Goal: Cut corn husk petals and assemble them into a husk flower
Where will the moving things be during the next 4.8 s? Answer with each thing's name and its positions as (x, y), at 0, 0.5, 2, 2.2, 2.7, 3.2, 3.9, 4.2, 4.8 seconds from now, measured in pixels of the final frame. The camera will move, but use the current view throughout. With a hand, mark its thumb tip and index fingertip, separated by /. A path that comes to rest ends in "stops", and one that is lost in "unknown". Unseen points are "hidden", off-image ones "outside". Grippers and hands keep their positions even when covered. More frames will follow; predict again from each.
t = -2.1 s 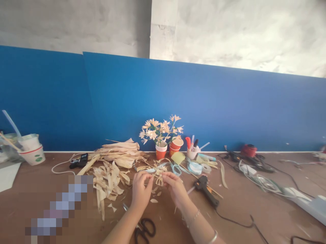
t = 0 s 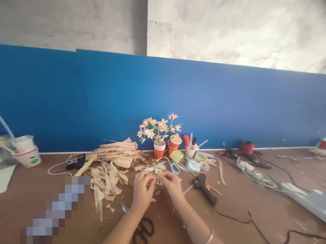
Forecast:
right hand: (158, 175)/(160, 179) (164, 170)/(160, 168) (160, 174)/(160, 177) (160, 174)/(160, 177) (160, 175)/(161, 178) (161, 173)/(160, 176) (159, 175)/(159, 180) (160, 174)/(159, 174) (161, 173)/(161, 176)

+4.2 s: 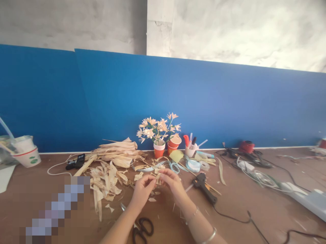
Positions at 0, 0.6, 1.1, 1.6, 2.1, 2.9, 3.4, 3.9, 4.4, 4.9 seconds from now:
black hot glue gun: (203, 186) (203, 186) (203, 186) (203, 186) (203, 186) (203, 186) (202, 180) (202, 176) (160, 179) (159, 181)
small unfinished husk flower: (157, 178) (157, 178) (156, 178) (157, 179) (158, 180) (158, 180) (153, 175) (148, 172) stops
left hand: (157, 180)/(158, 183) (156, 180)/(157, 182) (155, 179)/(156, 182) (155, 181)/(157, 184) (156, 182)/(159, 185) (156, 182)/(159, 184) (153, 176)/(153, 180) (149, 172)/(149, 174) (146, 172)/(147, 176) (147, 173)/(148, 177)
right hand: (160, 174)/(159, 174) (160, 173)/(161, 176) (161, 175)/(161, 178) (163, 173)/(166, 182) (164, 174)/(170, 184) (164, 170)/(167, 182) (185, 171)/(187, 170) (202, 179)/(205, 178) (159, 182)/(159, 185) (159, 183)/(158, 186)

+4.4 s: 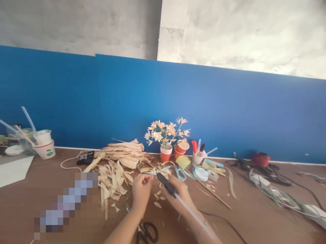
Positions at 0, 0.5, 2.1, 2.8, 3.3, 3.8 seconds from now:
black hot glue gun: (167, 184) (165, 185) (166, 185) (166, 184) (183, 173) hidden
right hand: (165, 187)/(164, 190) (164, 188)/(163, 191) (166, 190)/(163, 191) (167, 189)/(165, 190) (180, 182)/(180, 177) unknown

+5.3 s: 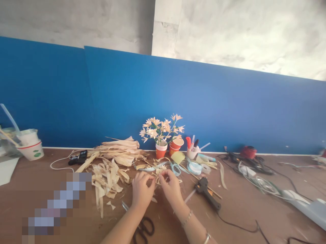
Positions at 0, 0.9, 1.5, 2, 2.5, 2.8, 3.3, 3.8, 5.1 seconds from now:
black hot glue gun: (206, 190) (206, 190) (204, 189) (203, 188) (184, 167) (164, 178) (163, 179) (163, 179) (172, 172)
small unfinished husk flower: (156, 176) (157, 177) (152, 172) (151, 170) (151, 170) (152, 170) (151, 170) (151, 170) (155, 173)
left hand: (154, 178)/(154, 182) (153, 180)/(154, 182) (151, 175)/(152, 177) (151, 172)/(151, 175) (150, 171)/(152, 175) (151, 171)/(153, 175) (151, 172)/(153, 175) (151, 172)/(153, 175) (154, 176)/(155, 178)
right hand: (161, 175)/(161, 177) (161, 175)/(161, 177) (186, 173)/(186, 176) (211, 201)/(206, 192) (183, 174)/(181, 172) (160, 181)/(161, 184) (161, 182)/(160, 185) (162, 183)/(161, 185) (168, 177)/(169, 179)

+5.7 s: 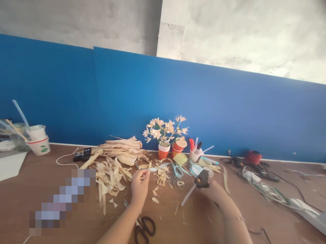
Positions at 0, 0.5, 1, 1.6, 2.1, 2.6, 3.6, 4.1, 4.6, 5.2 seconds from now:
black hot glue gun: (203, 180) (208, 194) (208, 194) (208, 194) (208, 194) (208, 194) (208, 194) (208, 191) (210, 181) (170, 181)
small unfinished husk flower: (150, 167) (148, 167) (150, 168) (156, 173) (157, 173) (158, 173) (158, 173) (155, 172) stops
cut corn husk petal: (156, 188) (156, 188) (155, 189) (158, 170) (159, 171) (159, 171) hidden hidden hidden hidden
left hand: (148, 171)/(150, 173) (148, 170)/(149, 173) (149, 171)/(150, 174) (156, 176)/(156, 181) (157, 177)/(157, 182) (157, 177)/(157, 182) (157, 175)/(156, 180) (154, 175)/(155, 177) (154, 173)/(154, 177) (153, 171)/(155, 176)
right hand: (199, 183)/(200, 183) (173, 183)/(169, 186) (159, 189)/(155, 187) (161, 172)/(160, 173) (162, 172)/(161, 172) (162, 172)/(161, 173) (168, 167)/(166, 164) (210, 198)/(210, 196) (209, 185)/(211, 183) (164, 181)/(164, 183)

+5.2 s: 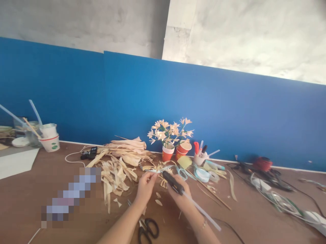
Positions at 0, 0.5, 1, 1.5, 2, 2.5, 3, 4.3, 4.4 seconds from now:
right hand: (168, 183)/(168, 185) (167, 188)/(166, 189) (167, 188)/(167, 190) (167, 188)/(167, 190) (168, 189)/(166, 190) (168, 189)/(167, 191) (168, 189)/(167, 191) (172, 186)/(172, 187) (176, 186)/(176, 185)

